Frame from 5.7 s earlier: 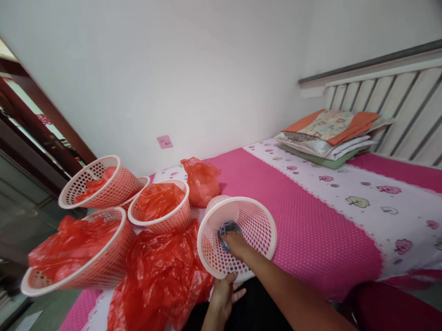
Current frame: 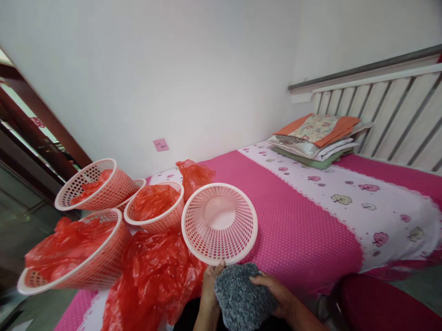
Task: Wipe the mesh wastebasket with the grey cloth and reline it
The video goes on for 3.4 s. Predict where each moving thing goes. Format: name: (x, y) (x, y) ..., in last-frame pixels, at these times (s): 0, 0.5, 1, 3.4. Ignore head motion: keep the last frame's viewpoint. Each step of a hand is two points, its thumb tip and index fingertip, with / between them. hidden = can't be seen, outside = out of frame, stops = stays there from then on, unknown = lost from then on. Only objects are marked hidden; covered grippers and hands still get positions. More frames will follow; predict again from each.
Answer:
pink mesh wastebasket: (220, 223) (216, 204) stops
grey cloth: (242, 296) (242, 296) (242, 295) (217, 309)
left hand: (227, 258)/(228, 262) (211, 222)/(209, 223) (215, 213)/(212, 216) (202, 309)/(209, 291)
right hand: (249, 278)/(239, 275) (249, 279)/(241, 279) (249, 279)/(241, 278) (241, 293)/(237, 283)

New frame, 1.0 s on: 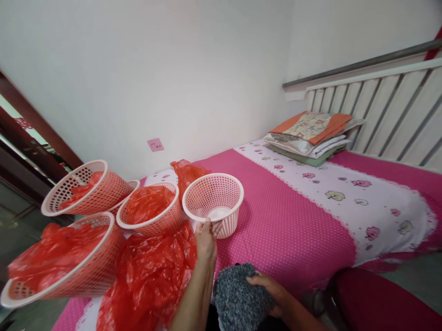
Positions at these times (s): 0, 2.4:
grey cloth: (239, 296) (214, 312)
left hand: (210, 214)/(208, 217) (198, 313)/(206, 293)
right hand: (246, 280)/(238, 279) (237, 296)/(233, 284)

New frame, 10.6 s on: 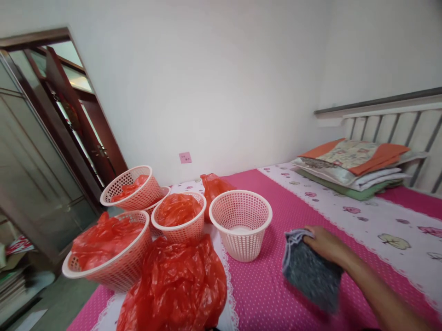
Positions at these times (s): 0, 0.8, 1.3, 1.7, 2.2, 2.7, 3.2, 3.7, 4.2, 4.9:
pink mesh wastebasket: (241, 223) (244, 221) (257, 248) (268, 253) (272, 259) (275, 263) (278, 270) (277, 271) (275, 272) (266, 265)
grey cloth: (312, 270) (331, 225) (342, 198) (334, 196) (257, 213) (261, 223) (265, 226) (271, 224) (270, 229) (278, 233)

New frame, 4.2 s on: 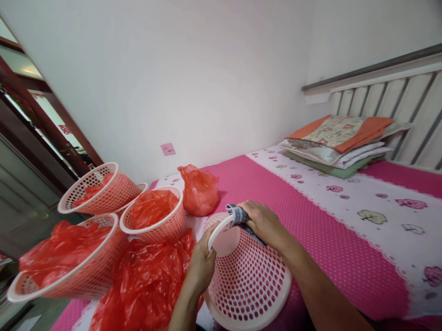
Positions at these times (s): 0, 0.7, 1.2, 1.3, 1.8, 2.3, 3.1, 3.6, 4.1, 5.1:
pink mesh wastebasket: (246, 270) (237, 264) (229, 250) (227, 248) (224, 242) (226, 234) (223, 237) (220, 228) (221, 223) (225, 218)
grey cloth: (244, 222) (253, 226) (257, 226) (257, 225) (256, 227) (257, 225) (253, 222) (254, 225) stops
left hand: (216, 251)/(224, 223) (205, 245)/(211, 224) (198, 238)/(199, 222) (197, 239)/(197, 222) (197, 243)/(193, 228) (205, 249)/(198, 235) (211, 268)/(210, 250) (219, 260)/(216, 243) (216, 249)/(216, 244) (222, 246)/(221, 235)
right hand: (245, 216)/(235, 210) (247, 216)/(248, 214) (251, 216)/(253, 212) (251, 216)/(253, 213) (251, 217)/(253, 213) (254, 216)/(256, 215) (252, 214)/(254, 212) (250, 215)/(251, 216) (253, 216)/(253, 215) (255, 216)/(254, 217)

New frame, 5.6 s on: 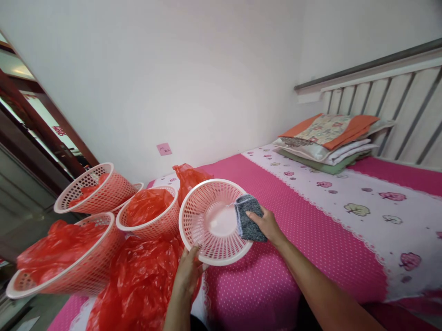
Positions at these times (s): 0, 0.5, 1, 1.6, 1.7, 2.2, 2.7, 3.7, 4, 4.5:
pink mesh wastebasket: (217, 222) (219, 221) (217, 215) (217, 217) (217, 217) (217, 213) (214, 214) (217, 212) (214, 214) (212, 217)
grey cloth: (250, 219) (250, 216) (245, 222) (249, 218) (249, 218) (245, 220) (236, 229) (235, 235) (240, 228) (239, 226)
left hand: (201, 245)/(202, 241) (205, 242)/(207, 239) (206, 235)/(210, 232) (200, 237)/(196, 235) (201, 237)/(197, 236) (205, 236)/(200, 233) (202, 239)/(198, 236) (218, 237)/(210, 234) (196, 237)/(188, 235) (201, 243)/(196, 242)
right hand: (248, 212)/(248, 210) (250, 207)/(251, 208) (244, 214)/(243, 217) (248, 211)/(248, 212) (248, 210)/(249, 211) (245, 213)/(244, 215) (235, 222)/(234, 224) (233, 229)/(231, 230) (238, 222)/(239, 224) (236, 221)/(236, 222)

